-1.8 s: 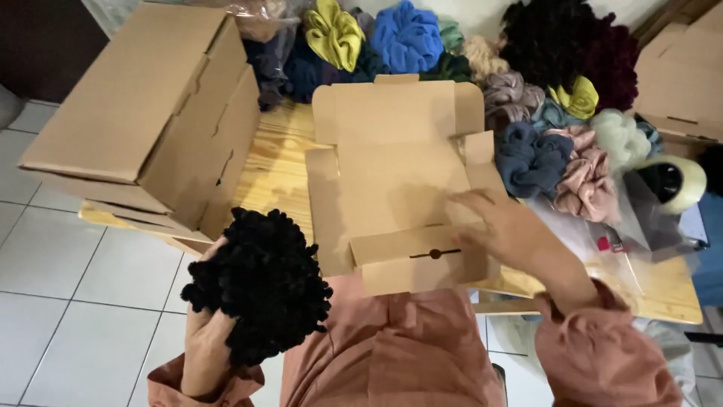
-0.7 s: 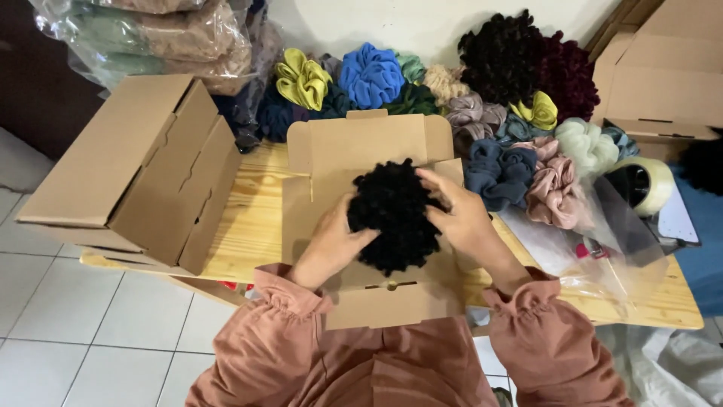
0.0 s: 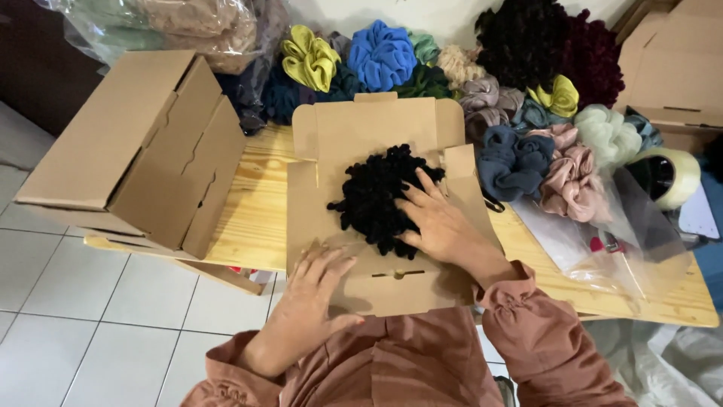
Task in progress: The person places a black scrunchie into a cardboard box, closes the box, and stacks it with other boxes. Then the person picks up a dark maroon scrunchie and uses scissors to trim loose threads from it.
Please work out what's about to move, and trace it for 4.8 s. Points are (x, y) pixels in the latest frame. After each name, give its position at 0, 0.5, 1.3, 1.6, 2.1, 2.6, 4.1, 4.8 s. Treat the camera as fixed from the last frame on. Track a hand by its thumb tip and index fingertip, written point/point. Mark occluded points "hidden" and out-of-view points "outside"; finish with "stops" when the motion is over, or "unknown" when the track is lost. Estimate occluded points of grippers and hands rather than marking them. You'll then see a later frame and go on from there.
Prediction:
black fluffy scrunchie: (382, 199) (392, 185) stops
brown cardboard mailer box: (384, 215) (385, 217) (391, 218) (393, 218) (394, 219) (393, 208) (391, 184) (386, 180)
left hand: (367, 319)/(354, 260) (362, 314)/(355, 270) (310, 290)/(298, 256) (301, 285)/(304, 255) (364, 344)/(360, 269) (350, 306)/(350, 267) (344, 270)/(335, 259) (317, 264)/(339, 245)
right hand: (400, 236)/(397, 203) (468, 255)/(475, 210) (489, 262)/(495, 231) (493, 255)/(488, 233) (447, 270)/(445, 243) (439, 260)/(440, 231) (490, 227)/(484, 224) (456, 234)/(448, 223)

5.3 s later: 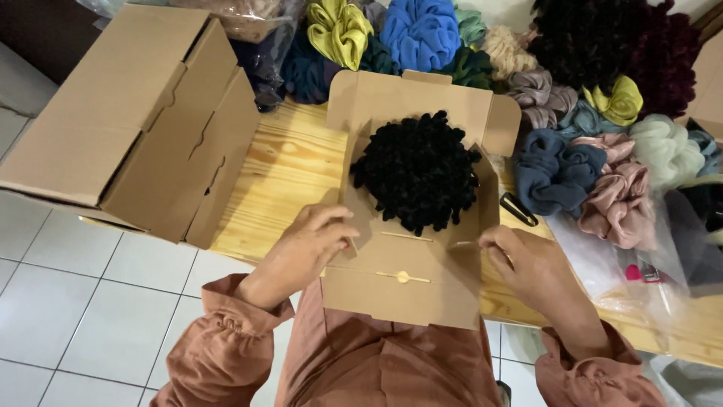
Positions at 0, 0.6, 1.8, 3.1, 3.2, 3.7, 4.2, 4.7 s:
black fluffy scrunchie: (416, 172) (416, 172) (416, 172) (416, 172) (416, 172) (394, 184) (399, 203) (421, 212)
brown cardboard mailer box: (411, 201) (418, 199) (418, 171) (420, 169) (419, 167) (422, 166) (427, 162) (422, 171)
left hand: (339, 244)/(354, 234) (336, 327)/(353, 246) (362, 220)/(359, 209) (386, 244)/(371, 226) (390, 247)/(370, 230) (397, 248)/(372, 232) (403, 249)/(409, 182) (412, 257)/(417, 199)
right hand: (490, 248)/(485, 241) (465, 336)/(465, 250) (454, 259)/(469, 221) (452, 259)/(451, 230) (450, 258)/(453, 236) (417, 175)/(424, 117) (420, 218)/(431, 216) (461, 209)/(482, 165)

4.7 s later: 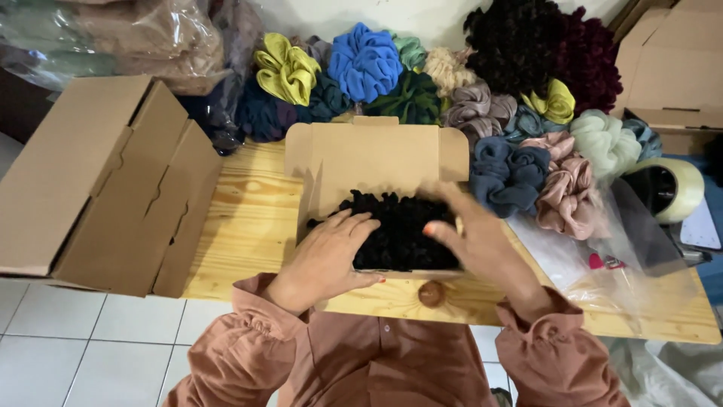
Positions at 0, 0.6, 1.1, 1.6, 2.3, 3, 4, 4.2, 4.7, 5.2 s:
black fluffy scrunchie: (395, 231) (370, 229) (377, 230) (389, 234) (409, 236) (408, 236) (413, 235) (413, 235) (416, 232) (412, 228)
left hand: (380, 279)/(378, 222) (330, 207)/(302, 166) (361, 246)/(340, 201) (391, 282)/(391, 194) (377, 264)/(399, 220) (392, 266)/(395, 214) (403, 254)/(417, 212) (404, 253)/(419, 211) (405, 250)/(417, 205) (404, 247)/(418, 201)
right hand: (415, 227)/(432, 182) (403, 246)/(401, 214) (406, 247)/(403, 216) (407, 247)/(404, 215) (445, 190)/(449, 173) (450, 165)/(459, 149) (447, 183)/(450, 131) (448, 184)/(451, 130) (450, 187)/(453, 136) (436, 152)/(442, 118)

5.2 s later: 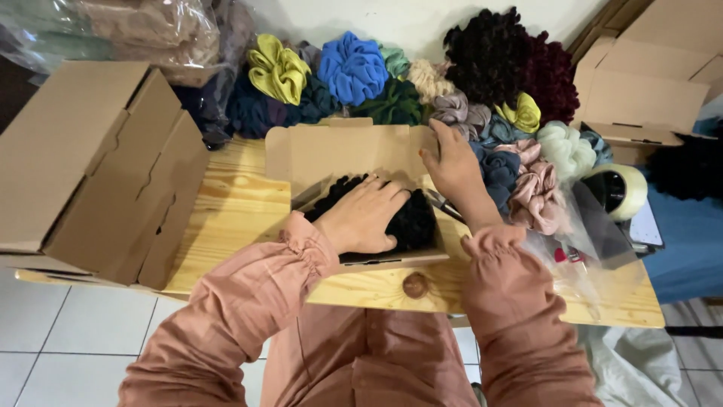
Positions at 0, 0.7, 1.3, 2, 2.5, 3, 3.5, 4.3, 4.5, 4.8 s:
black fluffy scrunchie: (401, 220) (379, 221) (390, 226) (379, 220) (383, 218) (392, 257) (356, 283) stops
brown cardboard mailer box: (359, 190) (358, 211) (361, 210) (358, 194) (358, 202) (359, 224) (359, 238) (373, 238) (378, 238) (382, 235)
left hand: (394, 239)/(406, 196) (390, 233)/(412, 201) (388, 227)/(417, 200) (390, 216)/(408, 200) (391, 216)/(407, 198) (403, 250)/(407, 234) (325, 301)/(325, 290) (312, 282)/(280, 216) (327, 281)/(284, 190) (327, 282)/(285, 182)
right hand: (422, 153)/(428, 122) (447, 166)/(448, 166) (444, 163)/(444, 158) (434, 132)/(433, 128) (436, 145)/(433, 142) (442, 232)/(438, 220) (443, 226)/(441, 209) (299, 214)/(284, 201) (295, 190)/(301, 196) (296, 184)/(309, 183)

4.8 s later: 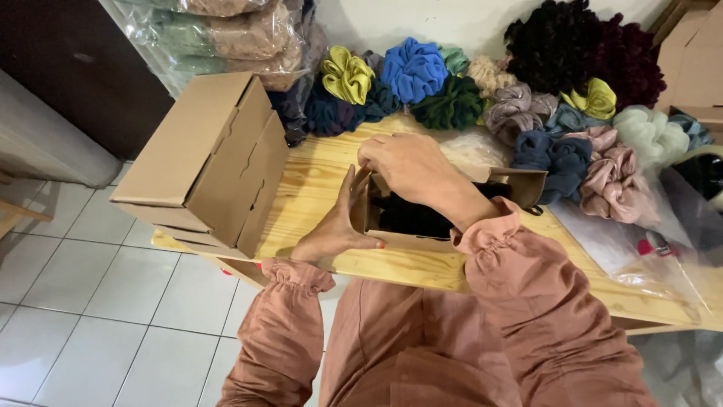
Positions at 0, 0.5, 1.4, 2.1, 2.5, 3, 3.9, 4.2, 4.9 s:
left hand: (388, 252)/(352, 164) (385, 251)/(364, 171) (389, 252)/(375, 184) (388, 251)/(379, 176) (388, 252)/(380, 177) (392, 237)/(380, 177) (404, 234)/(396, 197) (396, 228)/(395, 197) (406, 239)/(386, 220)
right hand: (362, 163)/(373, 163) (381, 168)/(380, 171) (384, 187)/(366, 183) (455, 232)/(435, 216) (450, 234)/(432, 218) (448, 238)/(433, 222) (474, 245)/(450, 226) (465, 254)/(448, 235) (490, 232)/(469, 218)

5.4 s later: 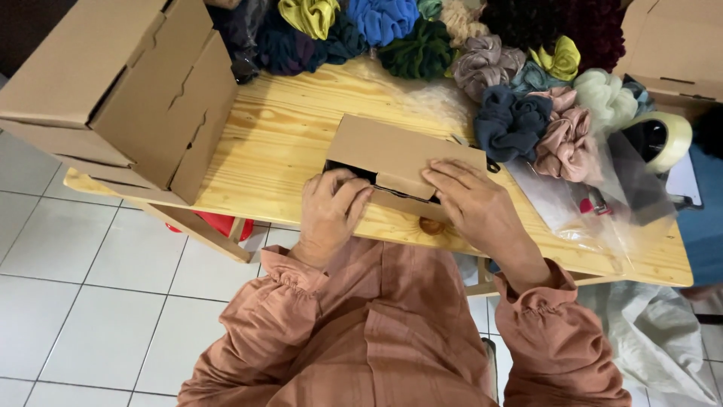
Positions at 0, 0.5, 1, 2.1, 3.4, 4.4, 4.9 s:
left hand: (370, 189)/(368, 185) (369, 191)/(366, 184) (369, 191)/(366, 186) (362, 188)/(365, 183) (357, 185)/(361, 185) (365, 179)/(357, 152) (366, 186)/(367, 158)
right hand: (435, 189)/(422, 174) (422, 196)/(421, 175) (418, 195)/(421, 178) (411, 194)/(417, 180) (385, 180)/(413, 182) (399, 204)/(407, 176) (390, 232)/(394, 181)

